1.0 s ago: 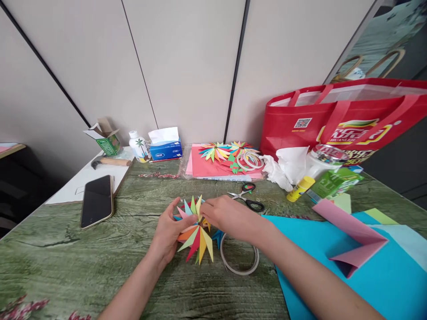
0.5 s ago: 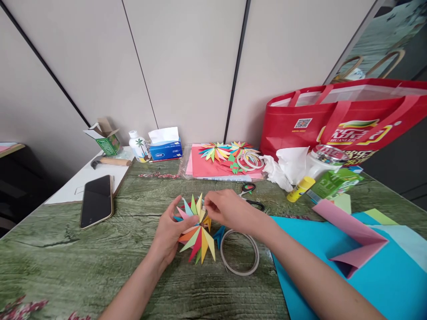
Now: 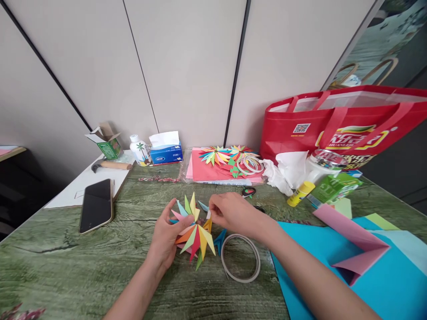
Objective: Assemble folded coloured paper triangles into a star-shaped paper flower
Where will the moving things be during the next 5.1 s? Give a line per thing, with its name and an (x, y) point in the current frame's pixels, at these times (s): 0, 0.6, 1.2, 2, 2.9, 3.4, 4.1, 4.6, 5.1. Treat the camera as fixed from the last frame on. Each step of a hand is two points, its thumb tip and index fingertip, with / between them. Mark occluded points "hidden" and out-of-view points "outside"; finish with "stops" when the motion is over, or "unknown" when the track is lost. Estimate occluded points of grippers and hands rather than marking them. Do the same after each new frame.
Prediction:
multicoloured paper star flower: (194, 228) (183, 219) (183, 217) (184, 220) (189, 226) stops
yellow-orange folded paper triangle: (208, 225) (208, 225) (208, 225) (209, 226) (215, 205) (210, 201) (201, 207) stops
blue folded paper triangle: (220, 240) (220, 240) (220, 240) (225, 225) (226, 224) (226, 224) (226, 224) hidden hidden
small white tape backing scrap: (209, 213) (221, 209) hidden hidden hidden hidden hidden hidden hidden
left hand: (195, 218)/(175, 200) (183, 209)/(171, 197) (183, 209)/(167, 196) (184, 209)/(170, 198) (191, 215)/(177, 196) (193, 217)/(176, 196) stops
right hand: (217, 212)/(217, 214) (281, 297)/(253, 298) (231, 229)/(224, 228) (222, 219)/(214, 221) (215, 199)/(217, 203) (209, 207)/(207, 188) (200, 212)/(201, 206) (199, 215)/(199, 204) (197, 216)/(199, 204)

